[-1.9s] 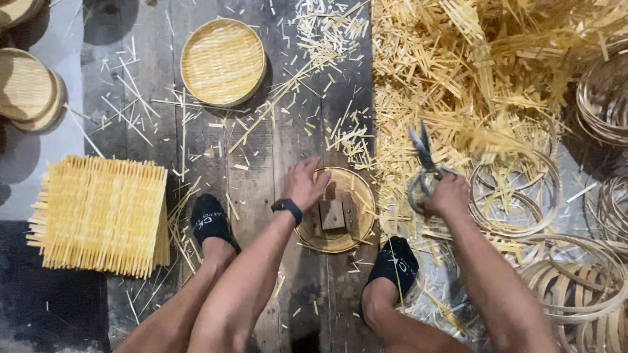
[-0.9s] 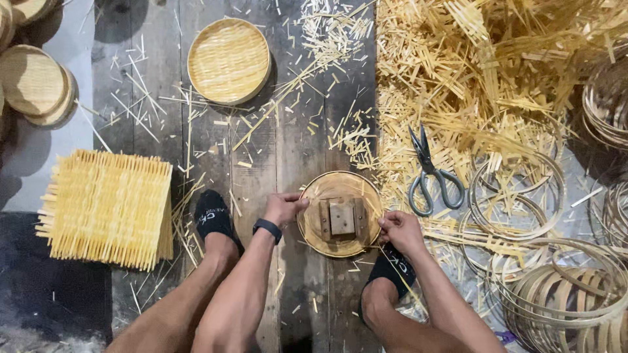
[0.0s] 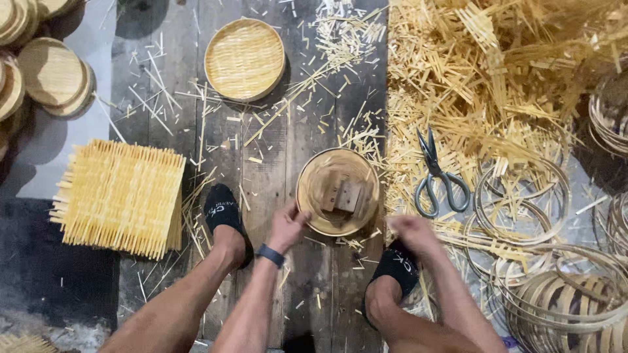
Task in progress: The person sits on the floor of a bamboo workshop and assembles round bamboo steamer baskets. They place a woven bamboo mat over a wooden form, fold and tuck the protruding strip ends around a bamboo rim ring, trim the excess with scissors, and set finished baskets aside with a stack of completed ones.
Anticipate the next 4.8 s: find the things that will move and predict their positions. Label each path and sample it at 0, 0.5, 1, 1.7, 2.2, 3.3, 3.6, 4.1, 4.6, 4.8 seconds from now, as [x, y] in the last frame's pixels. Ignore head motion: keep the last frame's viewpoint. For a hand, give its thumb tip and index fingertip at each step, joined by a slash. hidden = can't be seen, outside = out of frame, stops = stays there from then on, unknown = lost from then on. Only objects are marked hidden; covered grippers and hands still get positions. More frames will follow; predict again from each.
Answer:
round wooden form with handle: [339, 193] [365, 201] [422, 213] [423, 232] [430, 234] [344, 187] hidden hidden hidden hidden
round woven bamboo basket: [338, 192] [360, 186] [319, 190] [253, 57] [242, 51] stops
woven bamboo mat: [120, 198] [120, 198] [120, 198] [120, 198] [120, 198] [89, 188] [334, 185] [341, 197] [324, 203] [325, 202]
left hand: [311, 210]/[312, 203] [348, 193]/[345, 178] [289, 162]/[285, 165] [266, 121]/[271, 102] [255, 102]/[261, 93] [126, 175]/[122, 171] [318, 234]/[328, 214] [302, 196]/[298, 188] [288, 205]/[284, 199] [283, 199]/[271, 186]
right hand: [395, 217]/[397, 216] [368, 205]/[362, 199] [460, 220]/[432, 202] [454, 242]/[445, 221] [465, 230]/[452, 219] [394, 197]/[384, 205] [402, 195]/[394, 193] [385, 207]/[388, 196] [490, 235]/[502, 229] [507, 245]/[500, 241]

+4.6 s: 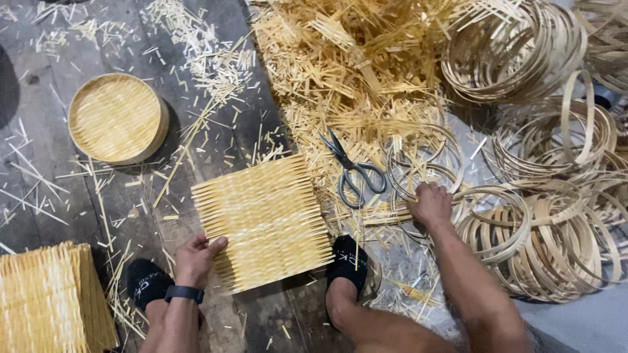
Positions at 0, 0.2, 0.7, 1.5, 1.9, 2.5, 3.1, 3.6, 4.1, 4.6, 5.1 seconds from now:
woven bamboo mat: [262, 224] [262, 222] [260, 212] [260, 212] [260, 212] [260, 212] [260, 212] [260, 212] [260, 212] [260, 212] [263, 204]
thin bamboo rim ring: [426, 208] [426, 210] [293, 233] [306, 277] [242, 183] [263, 210] [271, 210] [269, 210] [270, 210] stops
left hand: [225, 240]/[219, 235] [216, 236]/[200, 228] [223, 181]/[247, 179] [226, 194]/[248, 232] [165, 203]/[183, 202] [192, 196]/[207, 205] [225, 215]/[220, 210] [228, 212]/[222, 220] [228, 215]/[222, 213] [229, 216]/[224, 215] [251, 178]/[249, 171]
right hand: [410, 196]/[417, 187] [424, 199]/[419, 198] [375, 269]/[357, 252] [255, 232]/[245, 226] [312, 146]/[299, 161] [316, 161]/[302, 172] [306, 190]/[307, 178] [302, 192]/[312, 189] [304, 190]/[310, 183] [309, 190]/[313, 186] [267, 266]/[254, 223]

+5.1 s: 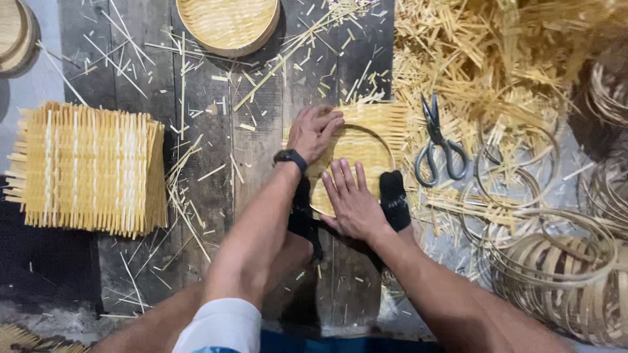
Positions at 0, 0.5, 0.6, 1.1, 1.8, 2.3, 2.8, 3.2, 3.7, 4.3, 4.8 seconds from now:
large metal scissors: [437, 137] [437, 137] [437, 137] [437, 137] [437, 137] [437, 137] [437, 137] [437, 137] [432, 132] [432, 170] [402, 182]
woven bamboo mat: [349, 157] [355, 160] [353, 159] [347, 169] [346, 171] [345, 169] [344, 169] [344, 172] [334, 166] [341, 163] [337, 170]
thin bamboo rim ring: [348, 169] [349, 170] [349, 168] [346, 174] [343, 174] [344, 171] [344, 172] [342, 171] [329, 162] [338, 163] [336, 169]
left hand: [340, 124]/[339, 116] [343, 124]/[343, 117] [343, 123]/[343, 116] [341, 118]/[336, 126] [342, 118]/[333, 129] [342, 114]/[332, 122] [321, 118]/[325, 127] [340, 125]/[332, 126] [319, 199]/[310, 173] [354, 182]/[350, 151] [348, 186]/[335, 137]
right hand: [323, 216]/[326, 171] [316, 210]/[317, 182] [317, 210]/[318, 183] [361, 128]/[359, 124] [367, 119]/[365, 137] [351, 113]/[357, 126] [329, 115]/[337, 128] [422, 109]/[424, 110] [426, 169]/[448, 155] [418, 185]/[423, 194] [386, 188]/[390, 203]

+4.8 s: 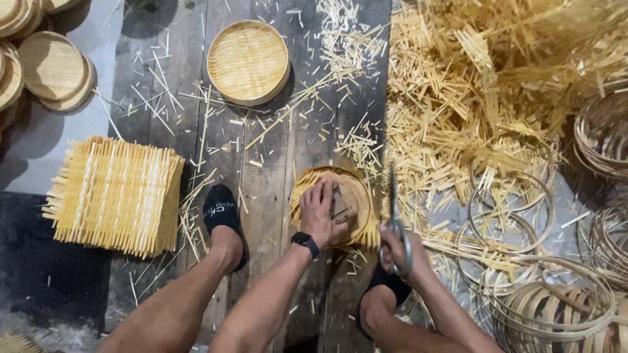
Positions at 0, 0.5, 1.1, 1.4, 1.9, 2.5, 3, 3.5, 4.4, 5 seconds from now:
large metal scissors: [395, 224] [394, 226] [405, 214] [404, 209] [390, 200] [401, 210] [390, 201] [399, 202] [378, 196] [392, 202]
round wooden form with handle: [338, 206] [337, 208] [347, 211] [347, 209] [346, 212] [348, 216] [348, 217] [343, 216] [340, 219] [338, 215]
woven bamboo mat: [334, 208] [333, 211] [344, 213] [344, 212] [343, 215] [344, 217] [343, 218] [341, 215] stops
thin bamboo rim ring: [335, 208] [334, 210] [345, 213] [345, 211] [344, 214] [345, 217] [343, 218] [341, 215] stops
left hand: [346, 225]/[334, 178] [349, 232]/[340, 184] [371, 230]/[348, 187] [362, 234]/[355, 187] [355, 243]/[360, 192] [352, 232]/[340, 183] [342, 236]/[355, 191] [355, 234]/[340, 192] [337, 248]/[349, 195] [353, 240]/[343, 192]
right hand: [379, 228]/[384, 243] [381, 238]/[393, 251] [408, 227]/[423, 221] [409, 220]/[424, 214] [397, 218]/[419, 204] [406, 225]/[423, 217] [407, 218]/[421, 212] [407, 214]/[414, 203] [414, 208]/[412, 196] [403, 211]/[413, 203]

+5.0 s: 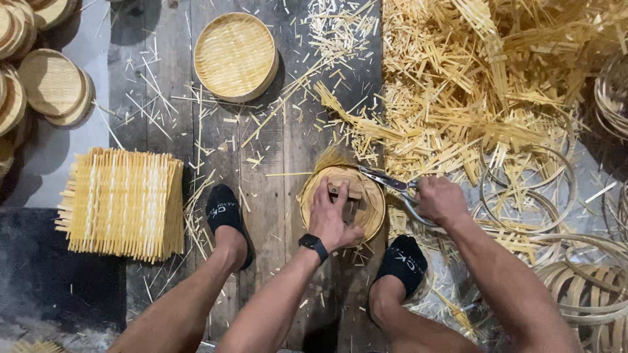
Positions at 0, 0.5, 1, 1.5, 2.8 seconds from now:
large metal scissors: [398, 186] [396, 183] [388, 183] [392, 184] [451, 175]
round wooden form with handle: [342, 204] [342, 204] [344, 205] [341, 208] [353, 222]
woven bamboo mat: [342, 205] [341, 205] [343, 206] [340, 208] [353, 220]
thin bamboo rim ring: [342, 205] [341, 205] [343, 206] [340, 208] [353, 220]
left hand: [358, 228]/[344, 180] [370, 207]/[330, 175] [370, 226]/[350, 179] [354, 240]/[365, 194] [355, 177]/[346, 170]
right hand: [411, 194]/[421, 185] [406, 195]/[421, 181] [408, 194]/[422, 181] [411, 196]/[421, 190] [383, 203]/[388, 204]

